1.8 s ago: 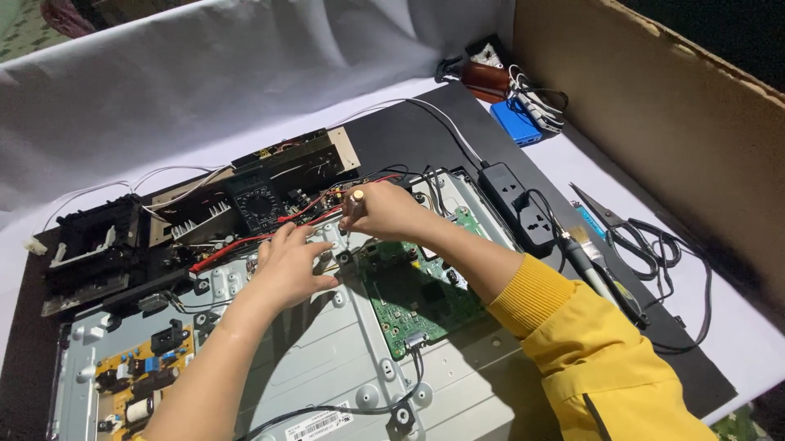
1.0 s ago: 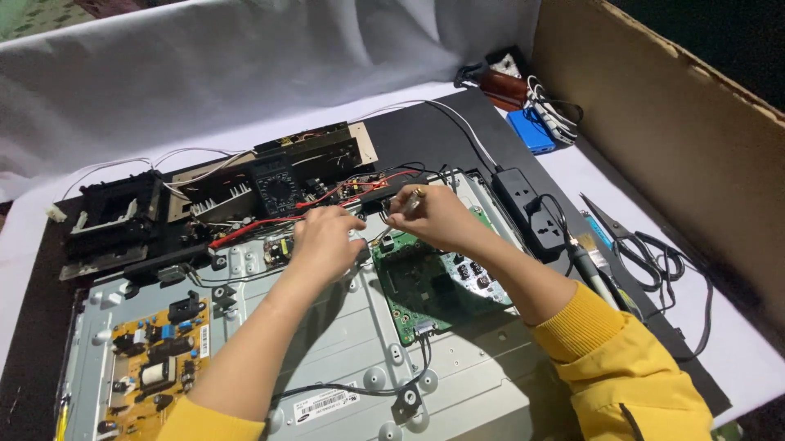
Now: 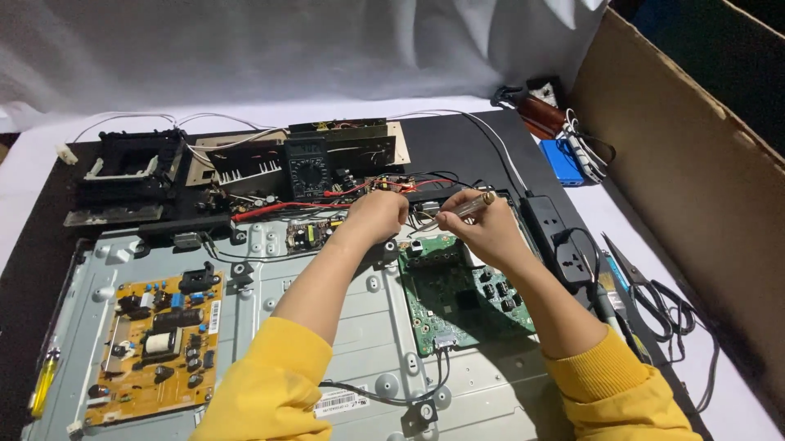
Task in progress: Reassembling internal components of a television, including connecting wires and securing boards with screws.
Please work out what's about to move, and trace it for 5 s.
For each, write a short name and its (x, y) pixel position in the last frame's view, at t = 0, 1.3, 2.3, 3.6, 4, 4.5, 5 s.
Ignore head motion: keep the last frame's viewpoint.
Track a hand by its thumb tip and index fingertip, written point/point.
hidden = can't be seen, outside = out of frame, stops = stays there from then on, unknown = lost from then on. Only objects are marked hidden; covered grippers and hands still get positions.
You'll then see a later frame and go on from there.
clear-handled screwdriver with brass cap: (461, 212) (451, 220) (452, 219) (457, 217) (457, 217) (457, 218) (448, 224)
left hand: (393, 225)/(400, 228) (408, 239)/(402, 242) (400, 238)/(407, 243) (407, 240)/(405, 241) (401, 233)/(402, 235) (405, 231)/(395, 228) (400, 236)/(403, 239)
right hand: (440, 218)/(442, 212) (434, 224)/(435, 222) (435, 223)/(437, 220) (440, 223)/(441, 220) (439, 224)/(441, 220) (437, 224)/(439, 222) (428, 229)/(432, 226)

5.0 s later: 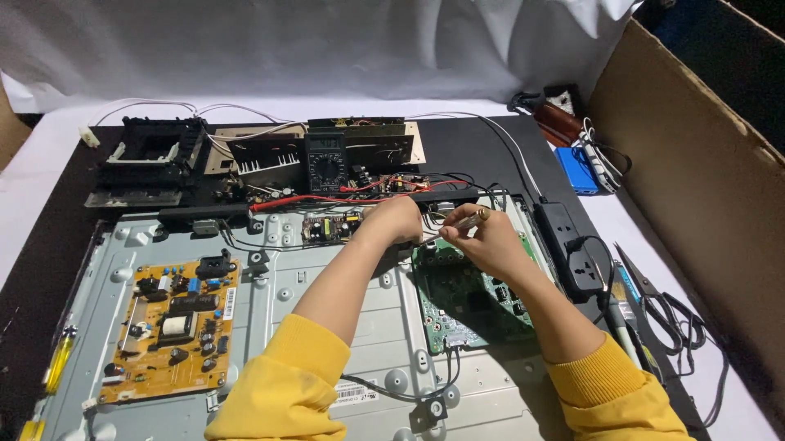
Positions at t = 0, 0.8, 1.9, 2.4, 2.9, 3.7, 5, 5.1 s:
clear-handled screwdriver with brass cap: (462, 225) (456, 227) (454, 225) (451, 225) (455, 222) (442, 218) (443, 212) (442, 209)

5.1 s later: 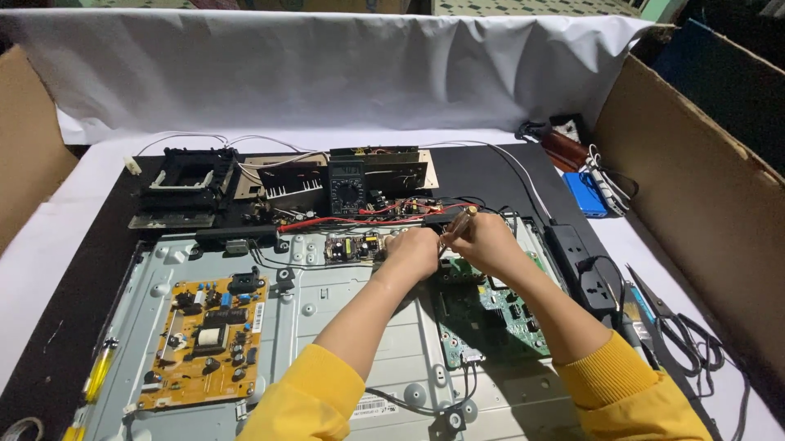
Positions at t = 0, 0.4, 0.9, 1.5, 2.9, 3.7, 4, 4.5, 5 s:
left hand: (425, 258)/(433, 255) (428, 257)/(433, 255) (429, 256)/(432, 255) (424, 255)/(440, 259) (444, 262)/(434, 257) (443, 259)/(436, 259) (433, 256)/(437, 262) (442, 254)/(439, 260) (445, 250)/(441, 246)
right hand: (446, 239)/(451, 243) (445, 236)/(451, 244) (451, 237)/(449, 220) (441, 230)/(446, 218) (435, 225)/(462, 227) (451, 231)/(447, 212) (447, 223)/(452, 212) (451, 217)/(456, 208) (452, 228)/(447, 207)

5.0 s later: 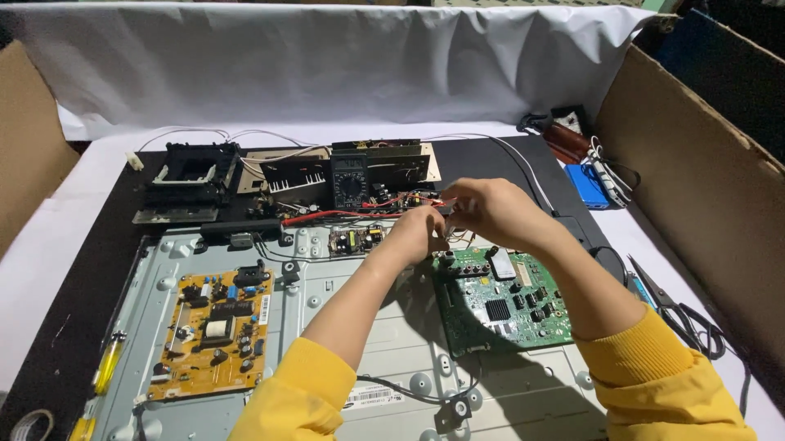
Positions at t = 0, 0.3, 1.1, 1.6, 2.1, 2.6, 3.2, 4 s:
left hand: (445, 245)/(441, 241) (459, 243)/(450, 234) (459, 243)/(450, 228) (459, 245)/(451, 228) (456, 242)/(446, 228) (452, 244)/(441, 230) (463, 250)/(455, 223) (460, 242)/(453, 233)
right hand: (453, 221)/(447, 201) (453, 212)/(459, 206) (456, 210)/(463, 205) (454, 212)/(464, 205) (442, 217)/(454, 205) (451, 220)/(447, 184) (454, 213)/(465, 208) (452, 217)/(435, 189)

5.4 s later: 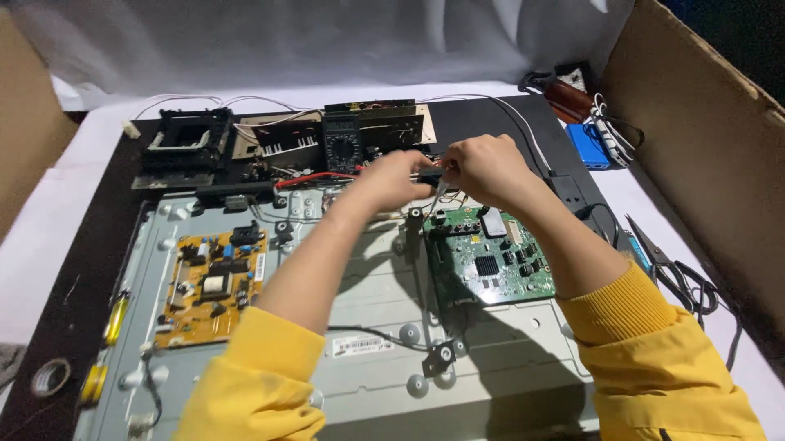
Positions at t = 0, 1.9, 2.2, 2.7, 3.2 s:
clear-handled screwdriver with brass cap: (442, 189) (590, 340) (513, 366) (288, 408) (281, 402)
left hand: (433, 193)/(430, 169) (263, 408)/(253, 374) (267, 404)/(264, 377) (255, 415)/(253, 380) (258, 416)/(260, 382)
right hand: (446, 175)/(451, 167) (619, 314)/(606, 308) (530, 355)/(525, 344) (294, 420)/(284, 404) (277, 417)/(275, 399)

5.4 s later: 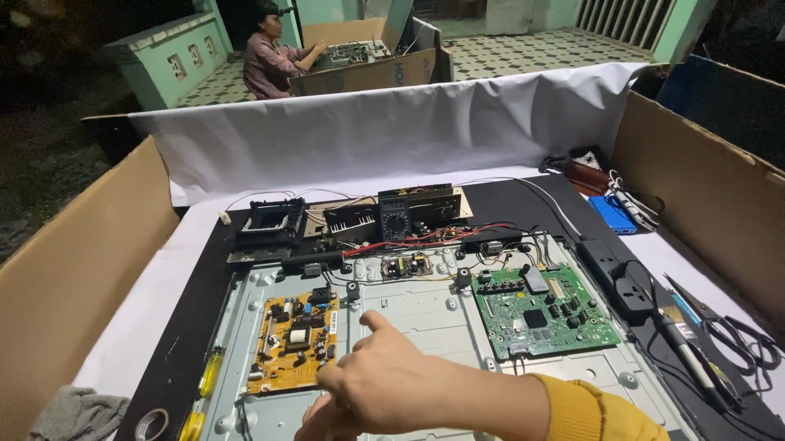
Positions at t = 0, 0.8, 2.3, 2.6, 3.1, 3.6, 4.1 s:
clear-handled screwdriver with brass cap: hidden (347, 402) (329, 411) (359, 403) (419, 387) (543, 394) (542, 390)
right hand: (333, 427)/(346, 405) (346, 413)/(351, 397) (325, 417)/(348, 387) (321, 410)/(346, 398) (419, 406)/(428, 387) (548, 402)/(552, 388) (540, 399)/(547, 390)

